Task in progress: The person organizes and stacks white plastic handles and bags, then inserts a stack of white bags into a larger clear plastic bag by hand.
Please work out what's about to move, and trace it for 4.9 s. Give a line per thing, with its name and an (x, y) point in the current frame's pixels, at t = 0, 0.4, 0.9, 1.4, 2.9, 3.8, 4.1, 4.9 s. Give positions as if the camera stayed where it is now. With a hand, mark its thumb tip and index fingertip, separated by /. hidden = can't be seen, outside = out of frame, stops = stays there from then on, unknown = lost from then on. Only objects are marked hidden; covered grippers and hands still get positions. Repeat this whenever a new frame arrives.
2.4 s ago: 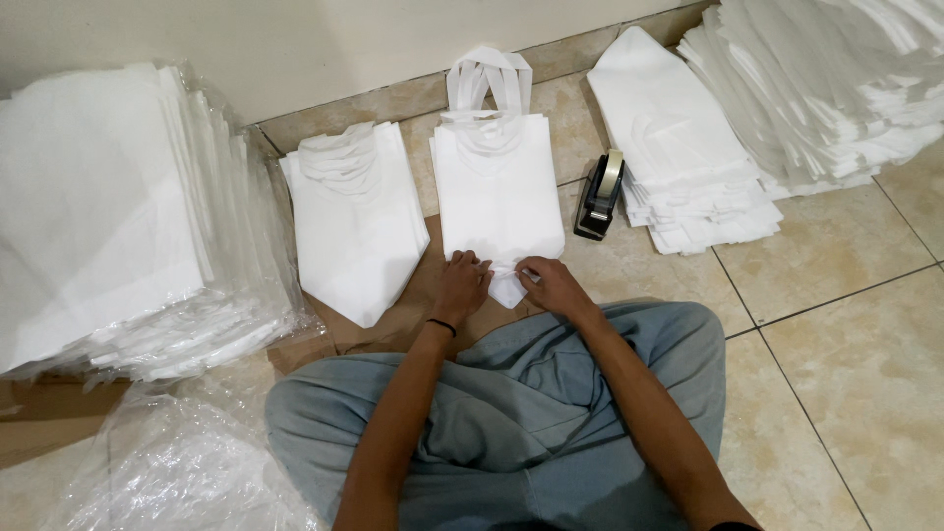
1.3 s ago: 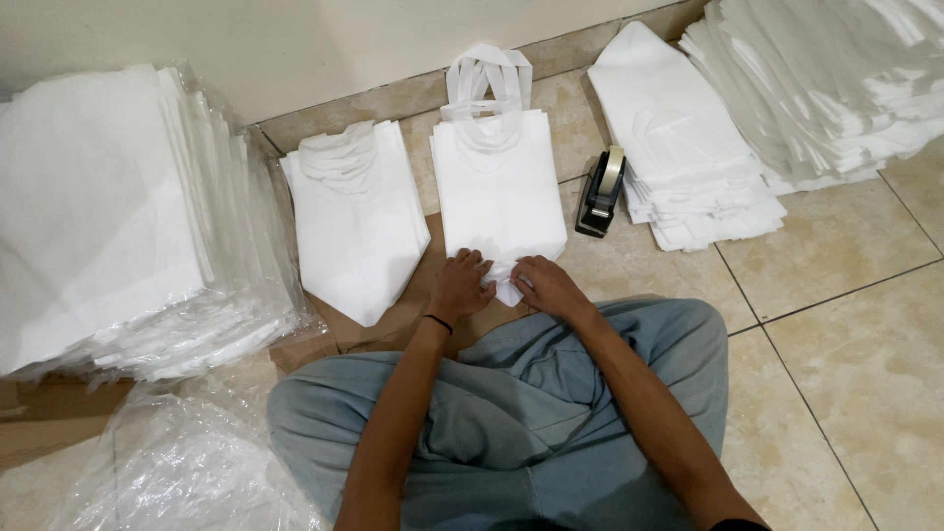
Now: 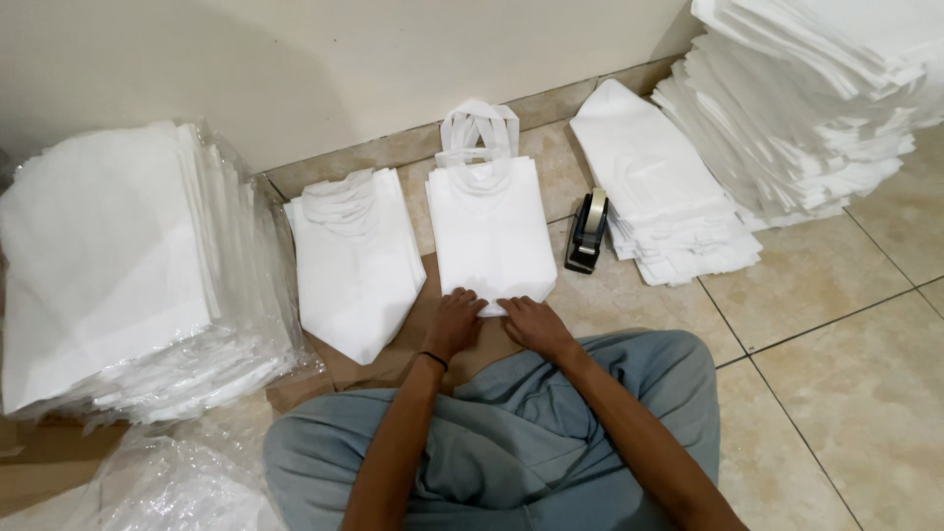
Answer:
left hand: (481, 322)/(484, 307) (480, 310)/(484, 305) (465, 326)/(464, 273) (451, 312)/(448, 267) (449, 303)/(440, 261) (328, 201)/(324, 180) (341, 209)/(343, 207) (350, 212)/(345, 209)
right hand: (508, 321)/(498, 302) (509, 319)/(500, 303) (531, 289)/(534, 263) (546, 310)/(547, 271) (547, 293)/(548, 270) (367, 165)/(409, 173) (331, 173)/(391, 169) (355, 186)/(382, 170)

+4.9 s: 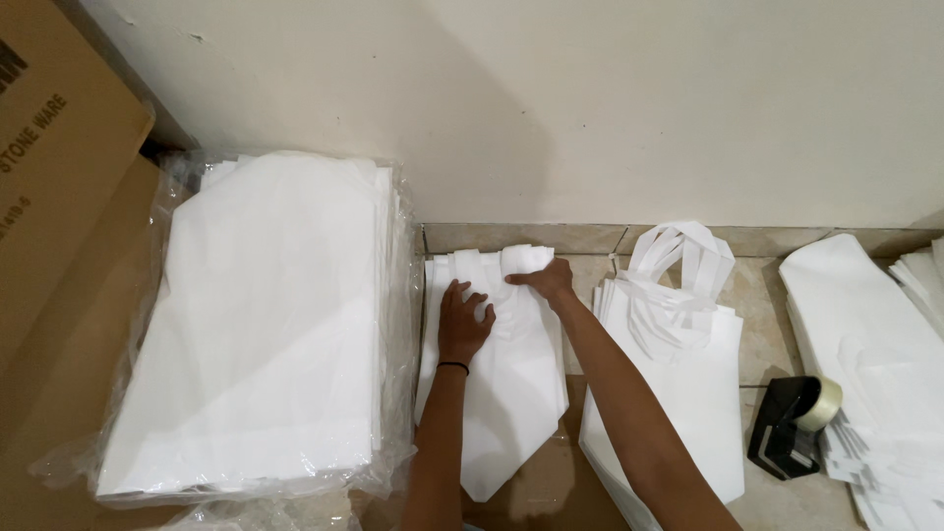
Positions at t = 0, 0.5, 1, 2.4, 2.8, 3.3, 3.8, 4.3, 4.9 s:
stack of white fabric tote bags: (674, 401) (674, 401) (674, 401) (674, 401) (657, 406) (642, 396) (647, 402) stops
stack of white fabric tote bags: (497, 366) (511, 364) (551, 432) outside outside outside outside outside outside
left hand: (489, 306)/(484, 299) (498, 295)/(455, 218) (540, 372)/(539, 305) (742, 344)/(693, 288) (635, 526)/(615, 408) (592, 456)/(595, 401) (612, 413)/(580, 374) (603, 325)/(586, 305) (643, 274)/(643, 267)
right hand: (506, 280)/(536, 267) (528, 290)/(544, 267) (609, 390)/(627, 350) outside outside outside outside outside outside

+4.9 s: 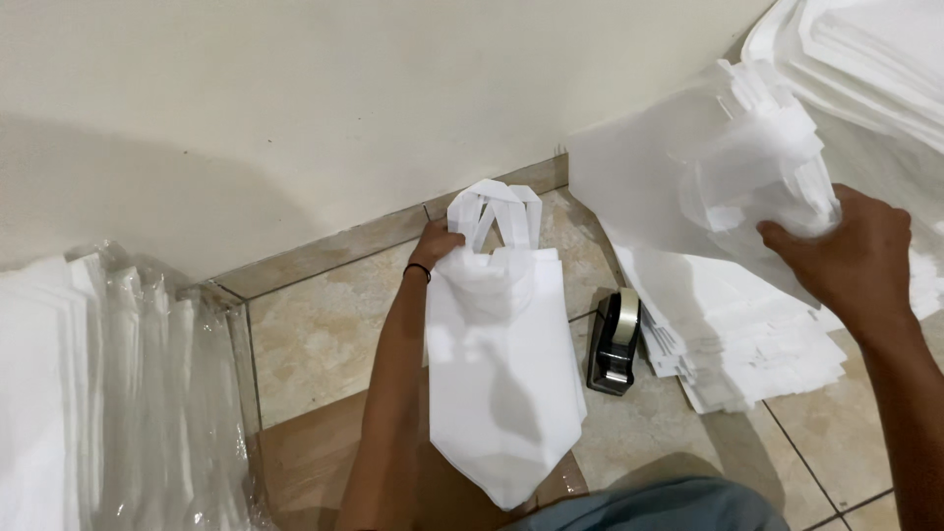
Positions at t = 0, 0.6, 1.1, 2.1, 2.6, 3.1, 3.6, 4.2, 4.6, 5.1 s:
stack of white fabric tote bags: (503, 369) (513, 389) (514, 398) (506, 428) stops
stack of white fabric tote bags: (708, 184) (591, 222) (516, 368) (508, 405) (506, 405) (509, 405) (509, 398) (507, 400) stops
left hand: (461, 243)/(466, 232) (508, 336)/(491, 302) (477, 324)/(471, 318) outside/(431, 429) outside/(423, 448) outside/(421, 457) (466, 516)/(433, 449) (445, 516)/(416, 448) outside/(422, 447) (444, 430)/(410, 405)
right hand: (761, 230)/(797, 230) (651, 281)/(654, 240) (548, 460)/(536, 442) outside/(594, 449) outside/(586, 436) outside/(601, 434) outside/(604, 430) outside/(585, 456) outside/(607, 431) (555, 474)/(589, 410)

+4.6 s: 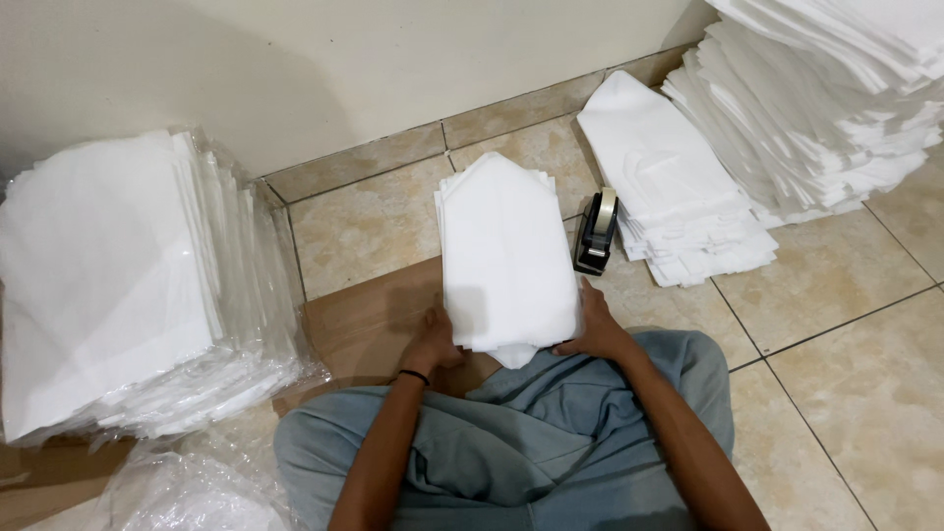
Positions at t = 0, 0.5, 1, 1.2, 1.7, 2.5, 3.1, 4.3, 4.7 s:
stack of white fabric tote bags: (506, 267) (506, 268) (509, 276) (510, 276) (508, 273) (502, 265) (503, 282) (487, 278) (486, 278)
stack of white fabric tote bags: (509, 255) (508, 257) (510, 264) (511, 263) (509, 264) (504, 257) (505, 275) (489, 271) (488, 273)
left hand: (462, 362)/(441, 300) (460, 276)/(430, 269) (479, 212)/(449, 179) (477, 210)/(457, 191) (465, 199)/(458, 194) (449, 220)/(424, 219) (465, 288)/(439, 283) (439, 295)/(424, 295) (444, 304)/(434, 304)
right hand: (547, 358)/(584, 276) (544, 294)/(571, 261) (527, 194)/(541, 175) (523, 193)/(537, 182) (527, 189)/(535, 190) (538, 210)/(549, 193) (556, 295)/(572, 279) (561, 276)/(567, 267) (552, 282)/(554, 270)

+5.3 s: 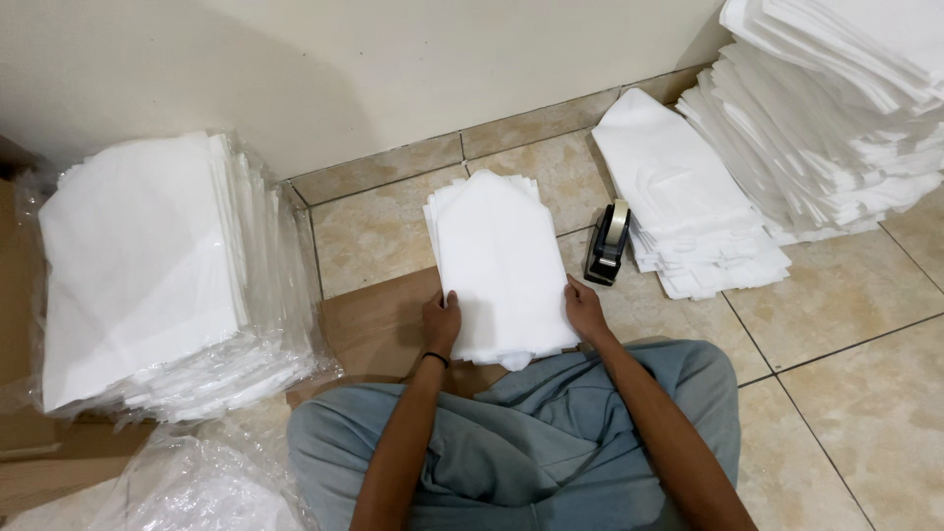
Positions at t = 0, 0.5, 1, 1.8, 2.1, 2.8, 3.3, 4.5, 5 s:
left hand: (455, 291)/(446, 291) (451, 302)/(445, 299) (455, 298)/(446, 297) (458, 291)/(448, 288) (441, 289)/(431, 282) outside outside outside outside
right hand: (571, 283)/(569, 272) (565, 285)/(567, 271) (558, 285)/(564, 269) (562, 285)/(570, 268) (557, 297)/(576, 271) (183, 512)/(134, 474) outside outside outside

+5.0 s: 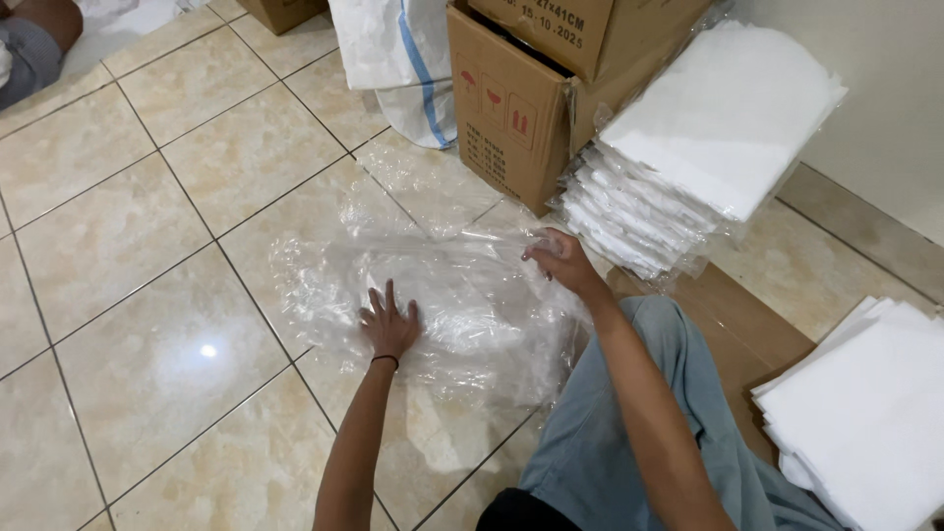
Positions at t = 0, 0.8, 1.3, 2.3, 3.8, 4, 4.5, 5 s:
clear plastic bag: (443, 265) (696, 177) outside (865, 420) (823, 374) (784, 336) (789, 313) (762, 303)
left hand: (414, 302)/(389, 283) (435, 298)/(407, 276) (917, 332)/(854, 309) (837, 351)/(810, 306) (736, 337)/(725, 336) (709, 299)/(705, 299) (731, 312)/(743, 283) (739, 322)/(741, 308)
right hand: (528, 251)/(528, 236) (876, 190)/(863, 201) outside outside (913, 461)/(931, 461) (886, 415)/(904, 415) (868, 389)/(875, 388) (920, 492)/outside

